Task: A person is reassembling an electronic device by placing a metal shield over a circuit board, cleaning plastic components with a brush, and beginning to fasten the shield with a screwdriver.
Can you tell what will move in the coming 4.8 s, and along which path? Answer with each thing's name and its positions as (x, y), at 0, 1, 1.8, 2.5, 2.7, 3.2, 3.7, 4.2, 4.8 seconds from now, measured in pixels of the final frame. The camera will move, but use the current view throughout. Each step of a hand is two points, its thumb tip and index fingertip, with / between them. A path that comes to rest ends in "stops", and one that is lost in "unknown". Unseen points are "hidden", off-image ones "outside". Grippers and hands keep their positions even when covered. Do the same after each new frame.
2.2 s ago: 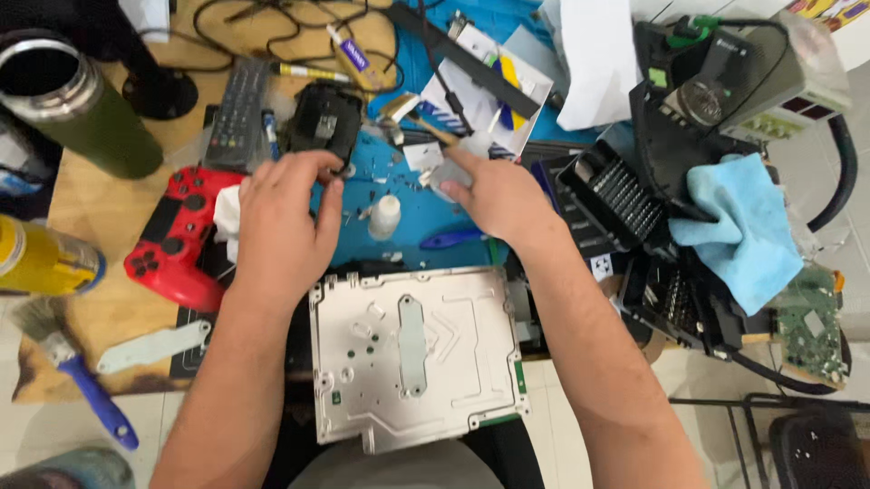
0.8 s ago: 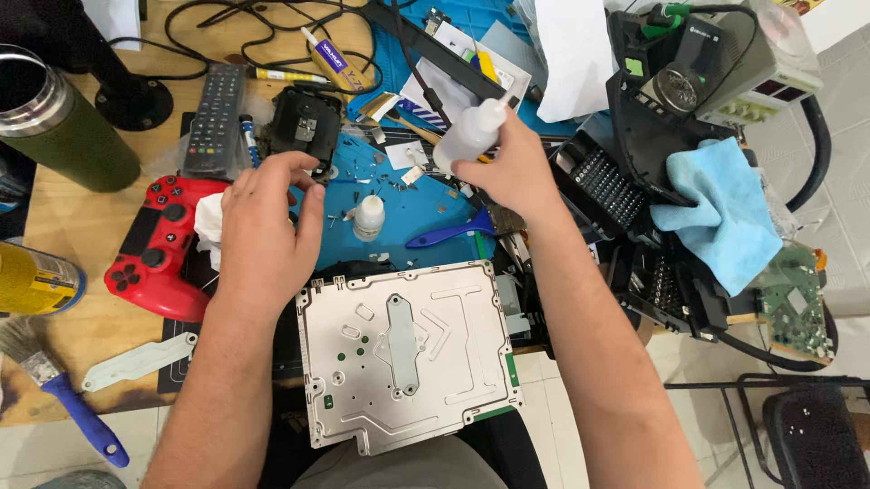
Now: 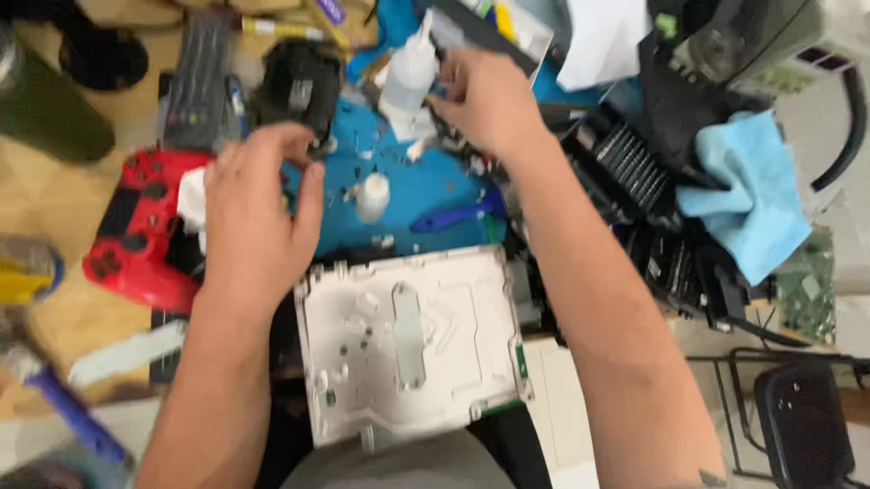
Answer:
blue-handled paintbrush: (473, 211) (473, 211) (473, 211) (473, 211) (473, 211) (473, 211) (462, 206) (670, 348) (527, 389)
small black screw: hidden hidden hidden hidden (442, 200) (398, 305) (395, 308) (392, 310) hidden
left hand: (313, 165)/(309, 140) (316, 170)/(318, 145) (311, 167)/(314, 141) (326, 172)/(317, 153) (344, 243)/(352, 189) (359, 269)/(425, 246) (407, 319)/(428, 254) (385, 295)/(428, 246) (397, 300)/(439, 265)
right hand: (436, 98)/(454, 91) (453, 121)/(445, 127) (431, 158)/(423, 152) (432, 168)/(436, 166) (446, 201)/(451, 203) (436, 237)/(444, 232) (482, 195)/(479, 198) (622, 330)/(624, 292) (492, 362)/(493, 334)

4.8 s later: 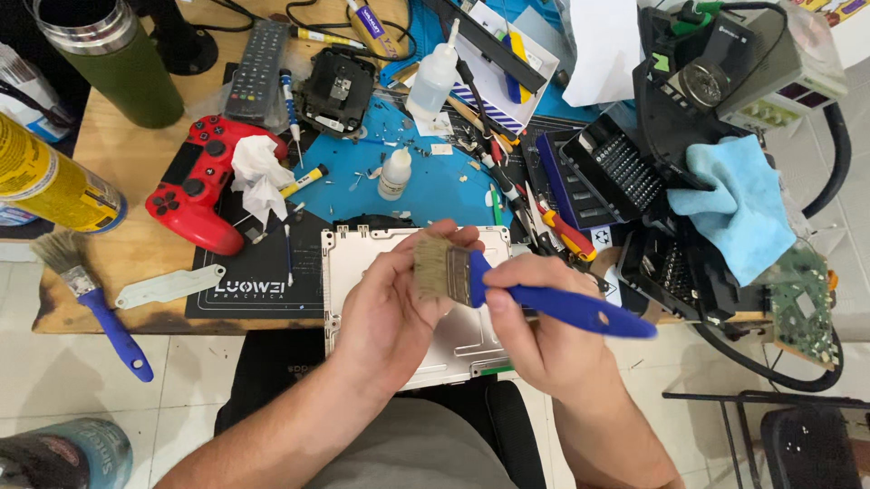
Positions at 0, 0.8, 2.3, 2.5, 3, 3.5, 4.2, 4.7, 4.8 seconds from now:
blue-handled paintbrush: (523, 292) (517, 287) (554, 302) (510, 328) (512, 311) (512, 305) (535, 301) (527, 303) (525, 304)
left hand: (414, 250)/(452, 226) (385, 225)/(457, 219) (380, 231)/(460, 227) (374, 222)/(462, 220) (378, 228)/(468, 226) (381, 230)/(464, 227) stops
right hand: (495, 294)/(497, 273) (499, 290)/(488, 287) (520, 290)/(524, 281) (483, 334)/(478, 329) (484, 308)/(483, 301) (483, 304)/(483, 297) (506, 299)/(506, 290) (498, 303)/(497, 290) (499, 306)/(497, 289)

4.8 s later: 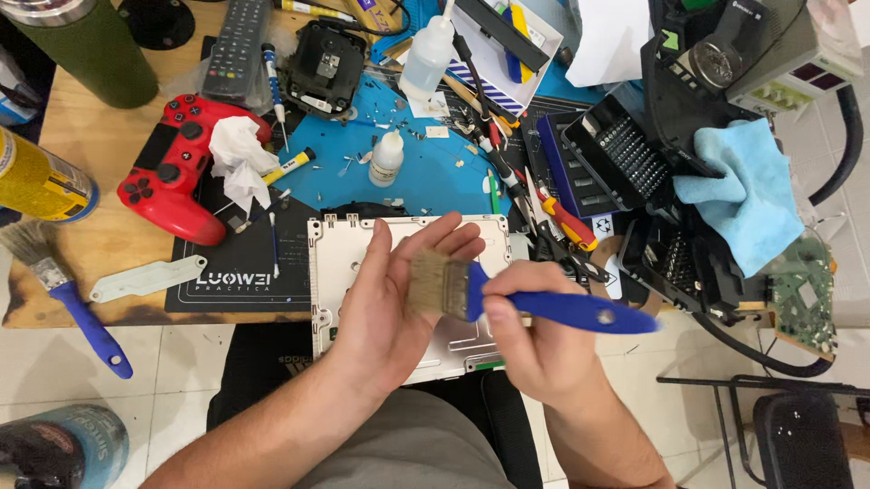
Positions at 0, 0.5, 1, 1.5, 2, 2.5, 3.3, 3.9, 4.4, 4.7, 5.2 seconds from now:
blue-handled paintbrush: (525, 300) (646, 224) (462, 116) (461, 148) stops
small black screw: hidden (407, 292) (392, 289) (376, 286) (397, 260) (413, 239) (407, 243) stops
small black screw: hidden (402, 287) (386, 282) (368, 277) hidden hidden hidden hidden (411, 332) stops
left hand: (379, 224)/(459, 217) (404, 268)/(427, 241) (339, 261)/(360, 224) (339, 243)/(406, 226) (374, 268)/(433, 250) (293, 275)/(316, 257) (301, 269)/(340, 247) (360, 273)/(433, 239) (361, 292)/(359, 237) stops
right hand: (497, 302)/(495, 283) (617, 206)/(622, 199) (459, 135)/(478, 128) (424, 278)/(428, 262) (398, 300)/(402, 300) (420, 236)/(418, 237) (431, 243)/(434, 239) (410, 319)/(406, 309) (423, 331)/(418, 330) (417, 334)/(414, 334) (419, 334)/(416, 326)

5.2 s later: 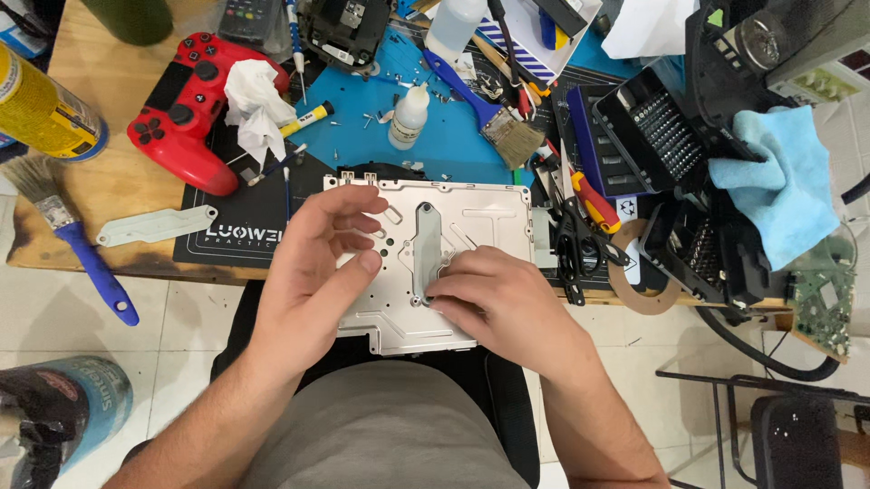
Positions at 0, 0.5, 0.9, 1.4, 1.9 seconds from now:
right hand: (432, 303)/(428, 296) (422, 302)/(429, 298) (423, 304)/(427, 297) (413, 305)/(430, 296) (411, 312)/(437, 296)

